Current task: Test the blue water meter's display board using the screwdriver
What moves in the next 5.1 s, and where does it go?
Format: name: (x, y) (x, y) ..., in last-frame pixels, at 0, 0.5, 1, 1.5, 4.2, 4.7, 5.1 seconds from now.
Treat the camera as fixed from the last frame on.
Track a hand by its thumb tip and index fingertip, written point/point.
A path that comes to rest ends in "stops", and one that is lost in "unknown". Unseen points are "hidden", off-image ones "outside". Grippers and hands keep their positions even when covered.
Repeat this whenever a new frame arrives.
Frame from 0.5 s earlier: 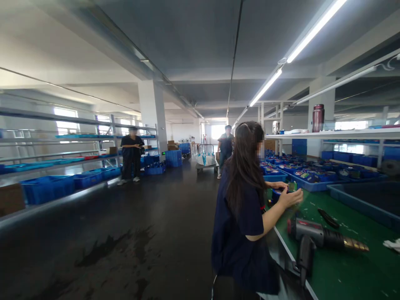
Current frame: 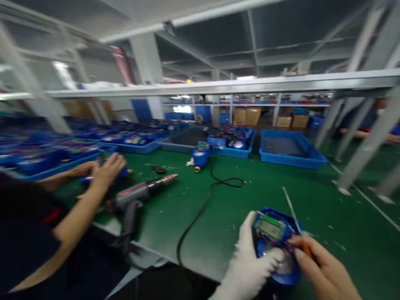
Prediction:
LCD display board in blue holder: (271, 228) (270, 219) (267, 219) (257, 209) hidden hidden (277, 229)
orange-handled screwdriver: (299, 228) (327, 228) (293, 221) (314, 215) hidden hidden hidden
left hand: (281, 251)/(260, 216) (275, 232)/(251, 204) (272, 230)/(258, 206) (258, 212)/(247, 200) unknown
right hand: (298, 247)/(292, 244) (320, 241)/(315, 233) (298, 239)/(292, 230) (308, 228)/(304, 219) unknown

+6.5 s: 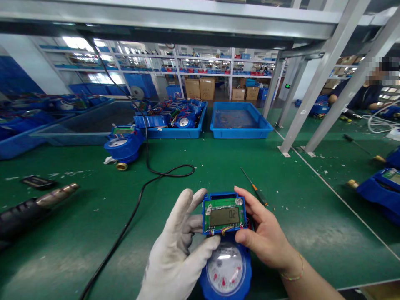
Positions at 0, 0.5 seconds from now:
left hand: (215, 233)/(187, 193) (227, 239)/(208, 194)

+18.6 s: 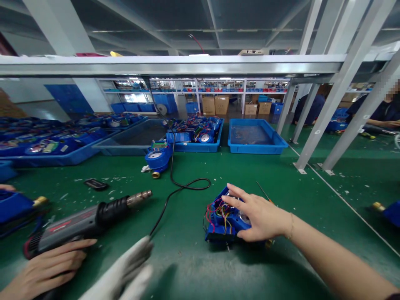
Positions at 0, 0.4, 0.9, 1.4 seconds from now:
blue water meter body: (234, 215) (240, 210) (243, 207) (243, 207)
LCD display board in blue holder: (221, 237) (233, 246) (248, 242) (250, 239)
orange-handled screwdriver: (266, 194) (267, 195) (268, 196) (273, 220)
left hand: (169, 251)/(164, 226) (227, 236)/(227, 238) (237, 243)/(239, 252) unknown
right hand: (242, 238)/(222, 200) (250, 227)/(251, 194) (270, 210)/(270, 198) (268, 227)/(260, 221)

